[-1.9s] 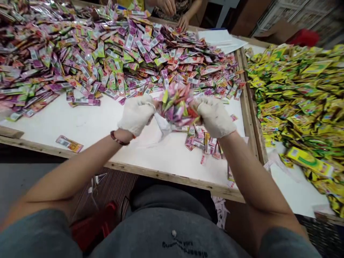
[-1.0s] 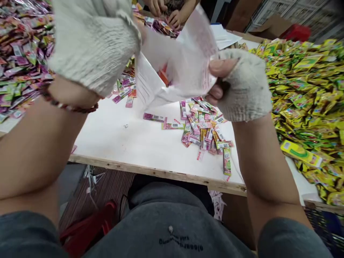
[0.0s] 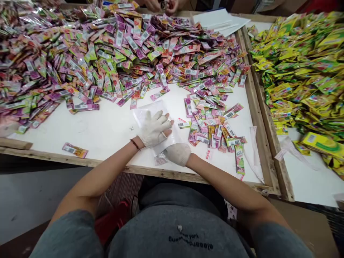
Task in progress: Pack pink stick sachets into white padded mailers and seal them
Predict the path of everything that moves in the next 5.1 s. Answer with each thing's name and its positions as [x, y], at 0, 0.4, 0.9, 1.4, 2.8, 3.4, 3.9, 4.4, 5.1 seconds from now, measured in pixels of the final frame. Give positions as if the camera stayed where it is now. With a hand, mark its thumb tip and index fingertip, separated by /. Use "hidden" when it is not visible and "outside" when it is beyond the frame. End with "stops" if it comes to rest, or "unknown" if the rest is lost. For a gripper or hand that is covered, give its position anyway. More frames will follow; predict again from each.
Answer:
white padded mailer: [154, 128] [154, 125] [157, 121] [160, 119] hidden outside hidden hidden hidden
thin pink-printed liner strip: hidden hidden [169, 165] hidden hidden hidden [203, 149] [203, 149] [211, 151]
pale pink paper strips: [288, 148] [288, 148] [288, 148] [288, 148] [288, 148] [288, 148] [288, 148] [287, 141] [279, 143]
left hand: [170, 131]/[173, 124] [171, 138]/[174, 135] [172, 137]/[175, 133] [160, 157]/[156, 150] [56, 11]/[88, 41] [177, 123]/[176, 116] [172, 113]/[172, 111] [186, 129]/[185, 132] [206, 145]/[202, 149]

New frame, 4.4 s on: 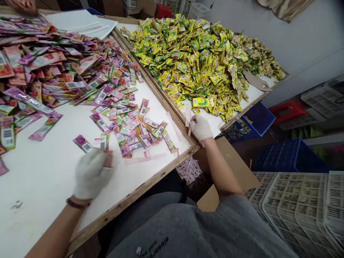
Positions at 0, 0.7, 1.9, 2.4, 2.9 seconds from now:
thin pink-printed liner strip: [145, 158] [151, 157] [150, 153] [181, 172] hidden
pale pink paper strips: [189, 117] [187, 120] [191, 119] [194, 163] hidden
left hand: [112, 158]/[115, 160] [143, 156]/[143, 162] [147, 154]/[141, 161] [190, 161]/[186, 163] [180, 164]/[173, 171]
right hand: [191, 122]/[189, 122] [185, 118]/[183, 119] [190, 125]/[192, 125] [186, 154]/[186, 157] unknown

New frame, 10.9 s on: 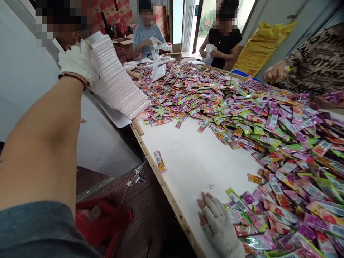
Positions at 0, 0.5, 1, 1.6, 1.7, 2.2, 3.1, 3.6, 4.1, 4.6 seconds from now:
loose heap of pink and green sachets: [277, 215] [277, 215] [277, 215] [277, 215] [277, 215] outside outside hidden hidden hidden
small stack of white mailers: [92, 42] [85, 43] [182, 90] [214, 159] [217, 161] [223, 160] stops
handful of pink and orange sachets: hidden hidden hidden hidden hidden hidden hidden outside [292, 240] [287, 213]
left hand: [115, 76]/[86, 44] [117, 69]/[90, 59] [168, 123]/[168, 124] [222, 189]/[228, 173] [222, 192]/[226, 175] [291, 225]/[285, 197] outside outside/[282, 257] unknown
right hand: [203, 212]/[199, 202] [204, 212]/[199, 201] [204, 212]/[199, 200] [252, 234]/[259, 216] [265, 250]/[268, 228] outside outside outside outside outside

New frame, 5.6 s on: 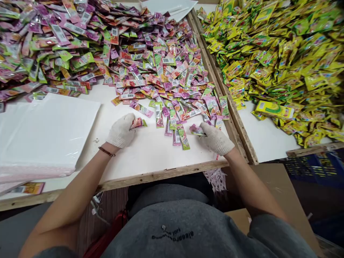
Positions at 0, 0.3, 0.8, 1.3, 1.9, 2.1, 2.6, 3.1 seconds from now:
handful of pink and orange sachets: [138, 123] [142, 111] [142, 104] [140, 129] [142, 145] [121, 110] [148, 128] [167, 150]
bunch of pink and green sachets: [197, 130] [188, 115] [174, 109] [185, 121] [157, 123] [139, 123] [184, 126] [181, 117]
left hand: [133, 127]/[136, 123] [137, 115]/[141, 109] [134, 108]/[138, 104] [132, 138]/[135, 131] [139, 143]/[139, 141] [126, 120]/[122, 113] [145, 131]/[146, 126] [160, 149]/[166, 144]
right hand: [201, 135]/[197, 130] [194, 119]/[187, 111] [177, 115]/[175, 109] [185, 123]/[181, 119] [160, 123]/[157, 120] [145, 123]/[141, 121] [180, 133]/[180, 128] [176, 127]/[176, 123]

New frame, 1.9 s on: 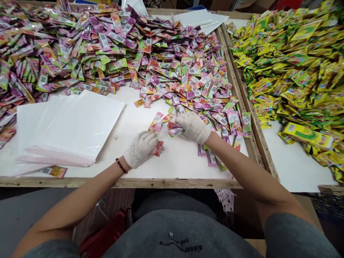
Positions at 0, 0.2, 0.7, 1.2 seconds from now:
handful of pink and orange sachets: [157, 148] [143, 111] [164, 131] [181, 156]
bunch of pink and green sachets: [175, 128] [157, 125] [202, 135] [200, 125]
left hand: [155, 144]/[155, 143] [146, 121]/[144, 113] [162, 133]/[163, 129] [175, 154]/[181, 150]
right hand: [177, 128]/[175, 125] [163, 126]/[159, 124] [196, 141]/[197, 136] [193, 135]/[194, 131]

